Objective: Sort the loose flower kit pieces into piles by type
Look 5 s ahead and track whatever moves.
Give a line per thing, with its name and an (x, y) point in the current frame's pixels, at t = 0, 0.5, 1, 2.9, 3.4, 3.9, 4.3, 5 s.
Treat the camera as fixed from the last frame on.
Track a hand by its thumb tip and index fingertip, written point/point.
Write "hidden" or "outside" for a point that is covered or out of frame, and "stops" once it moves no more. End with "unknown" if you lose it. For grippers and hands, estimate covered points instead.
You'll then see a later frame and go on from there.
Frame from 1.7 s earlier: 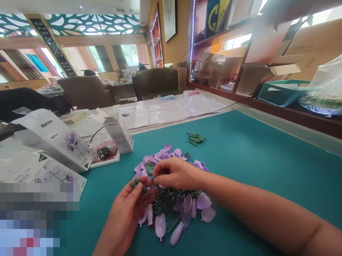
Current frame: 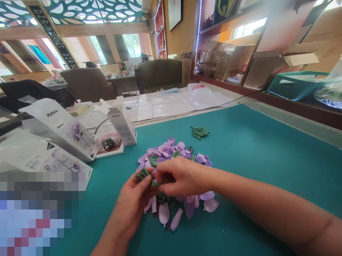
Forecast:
first bunch of green stem pieces: (144, 176) (150, 177) (146, 176) (205, 129) stops
left hand: (154, 174)/(152, 169) (161, 178)/(158, 174) (158, 176)/(155, 173) unknown
right hand: (165, 189)/(163, 188) (161, 175)/(155, 172) (160, 165)/(156, 168) (210, 131)/(205, 127) (189, 135)/(184, 134) (168, 192)/(166, 193) (174, 177)/(174, 180) (176, 174)/(178, 176)

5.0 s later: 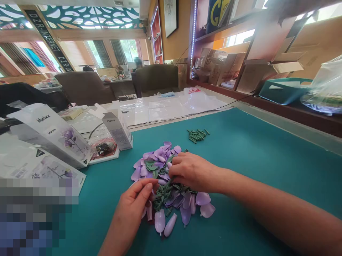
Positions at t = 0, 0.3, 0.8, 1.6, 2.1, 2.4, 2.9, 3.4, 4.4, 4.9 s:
second bunch of green stem pieces: hidden hidden (145, 179) (152, 182) (146, 182) (143, 181) (139, 181) (134, 179) (124, 176) (128, 178)
left hand: (153, 182)/(157, 183) (161, 190)/(161, 185) (150, 179)/(149, 183) (157, 186)/(156, 179) (150, 182)/(150, 182) (149, 179)/(147, 178) (144, 180)/(144, 177) (140, 180)/(140, 172) (130, 179)/(132, 172) (134, 180)/(136, 172)
right hand: (172, 179)/(174, 181) (162, 186)/(163, 185) (171, 187)/(175, 189) (163, 185)/(165, 184) (166, 183)/(168, 186) (173, 187)/(175, 189) (171, 188)/(172, 190) (180, 177)/(178, 179) (167, 178)/(165, 180) (161, 200)/(162, 201)

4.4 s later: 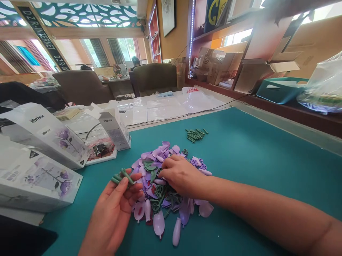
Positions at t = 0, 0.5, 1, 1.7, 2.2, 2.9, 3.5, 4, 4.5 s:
second bunch of green stem pieces: (122, 177) (126, 179) (128, 180) (130, 180) (130, 180) (135, 186) (135, 186) (135, 186) (139, 185)
left hand: (128, 180)/(130, 173) (132, 180)/(134, 173) (134, 181)/(135, 174) (137, 182)/(138, 175) (137, 181)/(137, 177) (150, 182)/(148, 180) unknown
right hand: (166, 178)/(163, 181) (160, 201)/(160, 201) (162, 202)/(163, 202) (158, 197)/(162, 199) (165, 191)/(164, 191) (167, 162)/(166, 164) (188, 167)/(182, 169) (182, 172)/(180, 171) (183, 171)/(180, 171)

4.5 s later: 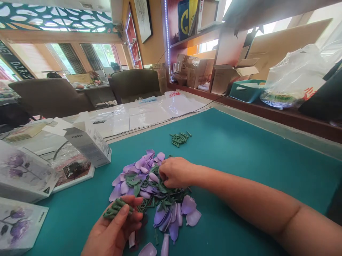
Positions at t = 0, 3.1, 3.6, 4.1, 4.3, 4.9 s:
second bunch of green stem pieces: (118, 208) (178, 133) (182, 137) stops
right hand: (168, 181)/(165, 181) (179, 133)/(177, 133) (186, 130)/(186, 128) (185, 130)/(182, 129) (173, 139)/(168, 138) (159, 197)/(150, 198)

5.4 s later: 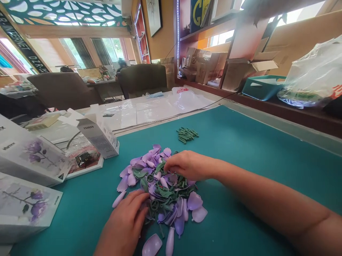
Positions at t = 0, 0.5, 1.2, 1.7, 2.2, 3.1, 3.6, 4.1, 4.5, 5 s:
mixed pile of purple petals and green leaves: (161, 188) (161, 190) (161, 189) (160, 190) (160, 193) (161, 190) (159, 189) (158, 190) (159, 192) (158, 197)
left hand: (146, 204)/(151, 198) (141, 206)/(146, 193) (143, 218)/(157, 220) (140, 209)/(152, 196) (148, 213)/(160, 201) (142, 205)/(148, 193) (147, 209)/(154, 192) (155, 215)/(165, 196) (151, 214)/(158, 194) (156, 214)/(160, 207)
right hand: (173, 169)/(165, 174) (183, 181)/(179, 185) (179, 184)/(171, 191) (175, 194)/(166, 200) (163, 187)/(153, 186) (170, 163)/(162, 165) (174, 161)/(164, 163) (175, 171)/(170, 177) (173, 177)/(168, 183) (171, 185)/(172, 183)

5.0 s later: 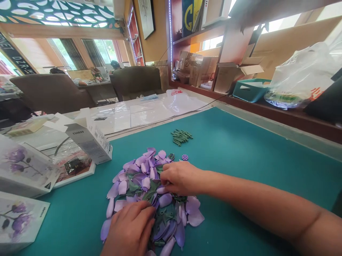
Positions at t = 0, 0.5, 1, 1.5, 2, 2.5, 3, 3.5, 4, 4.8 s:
bunch of lilac flower buds: (162, 190) (158, 194) (148, 209) (135, 209) (132, 211) (131, 202) (121, 221) (117, 219) (133, 217) (125, 227)
left hand: (151, 219)/(155, 212) (142, 203)/(149, 198) (148, 210)/(151, 199) (144, 208)/(142, 194) (136, 204)/(139, 197) (136, 200)/(139, 195) (123, 200)/(128, 204) (117, 201)/(123, 204) (125, 197)/(142, 200) (129, 199)/(137, 204)
right hand: (165, 189)/(167, 186) (165, 197)/(164, 192) (155, 173)/(149, 176) (156, 177)/(153, 177) (156, 176)/(155, 175) (139, 198)/(139, 192) outside/(158, 250) outside/(163, 255) (138, 215)/(136, 205) (146, 180)/(138, 175)

